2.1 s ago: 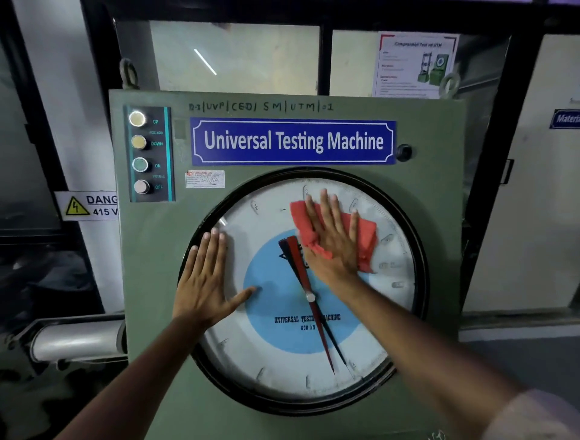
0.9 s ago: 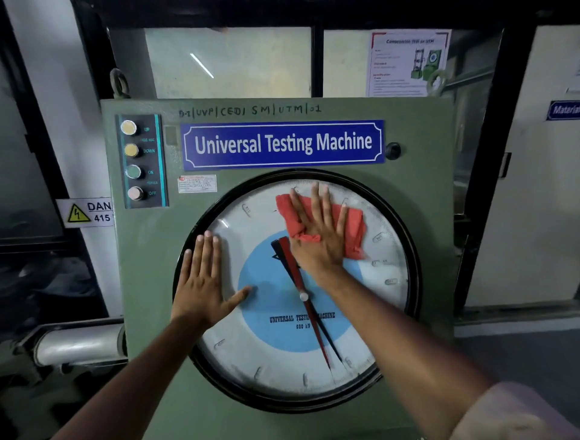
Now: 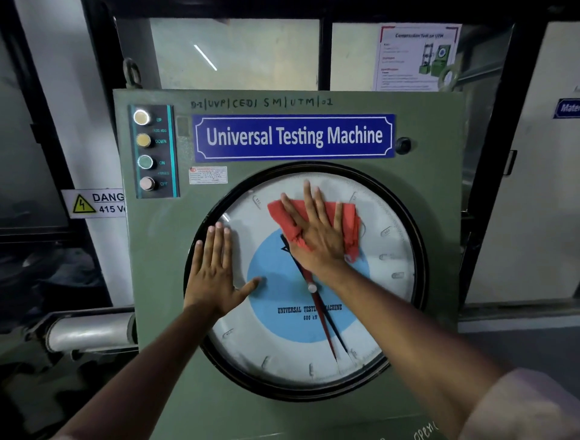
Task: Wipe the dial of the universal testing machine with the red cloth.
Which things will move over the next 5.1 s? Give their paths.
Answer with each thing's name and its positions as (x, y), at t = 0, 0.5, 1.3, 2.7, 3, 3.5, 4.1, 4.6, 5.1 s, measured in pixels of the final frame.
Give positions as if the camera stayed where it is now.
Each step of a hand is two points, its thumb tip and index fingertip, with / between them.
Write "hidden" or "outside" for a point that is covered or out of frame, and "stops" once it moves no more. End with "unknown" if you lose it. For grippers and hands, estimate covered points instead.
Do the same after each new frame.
red cloth: (316, 227) (345, 220) (373, 237) (354, 255) (359, 232) (307, 211) (402, 289) (329, 216) (402, 297)
left hand: (259, 274)/(222, 230) (274, 259)/(238, 213) (281, 253)/(245, 206) (280, 253)/(244, 205) (279, 252)/(244, 204) (280, 268)/(232, 219) (285, 251)/(244, 199) stops
right hand: (289, 232)/(288, 188) (315, 221)/(327, 183) (346, 227)/(365, 199) (326, 256)/(337, 218) (331, 225)/(347, 192) (279, 224)/(280, 182) (384, 267)/(414, 257) (297, 214)/(319, 178) (382, 272)/(417, 269)

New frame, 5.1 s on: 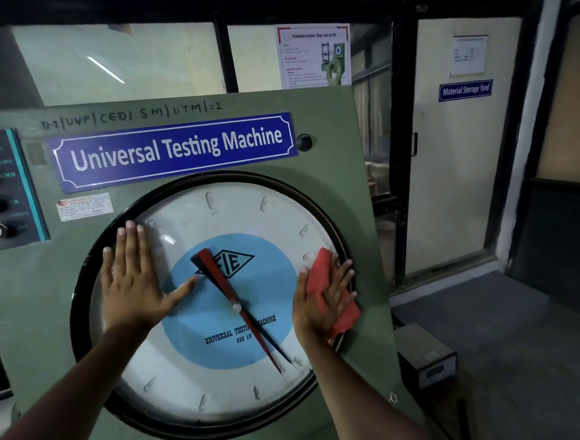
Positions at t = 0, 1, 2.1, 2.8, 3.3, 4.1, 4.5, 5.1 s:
red cloth: (330, 293) (174, 220) (261, 191) (161, 206) (288, 198) (214, 238) (295, 246) (263, 209)
left hand: (195, 276)/(134, 228) (185, 272)/(112, 245) (161, 283)/(81, 257) (184, 274)/(114, 246) (185, 276)/(113, 246) (185, 275)/(114, 246) (185, 275)/(115, 246) (164, 243)/(105, 198)
right hand: (306, 272)/(340, 261) (136, 244)/(125, 199) (218, 167)/(239, 149) (127, 222)/(108, 178) (263, 192)/(281, 161) (186, 259)/(171, 210) (264, 242)/(279, 212) (236, 187)/(240, 145)

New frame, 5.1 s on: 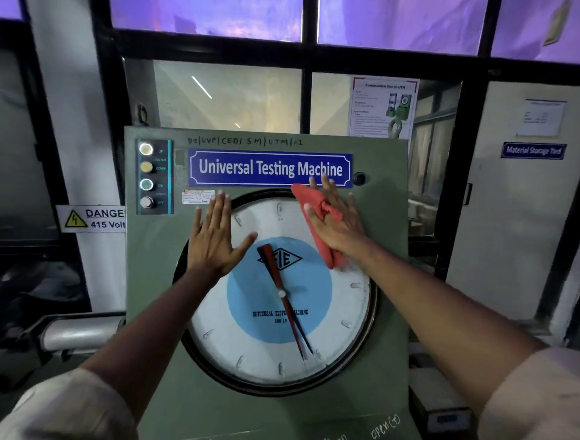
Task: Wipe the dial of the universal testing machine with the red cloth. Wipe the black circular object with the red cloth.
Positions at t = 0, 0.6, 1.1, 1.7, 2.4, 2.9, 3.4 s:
red cloth: (321, 222) (215, 252) outside outside hidden outside hidden
left hand: (253, 230)/(223, 194) (131, 274)/(77, 228) outside unknown
right hand: (306, 204)/(314, 175) (184, 233)/(186, 198) outside unknown

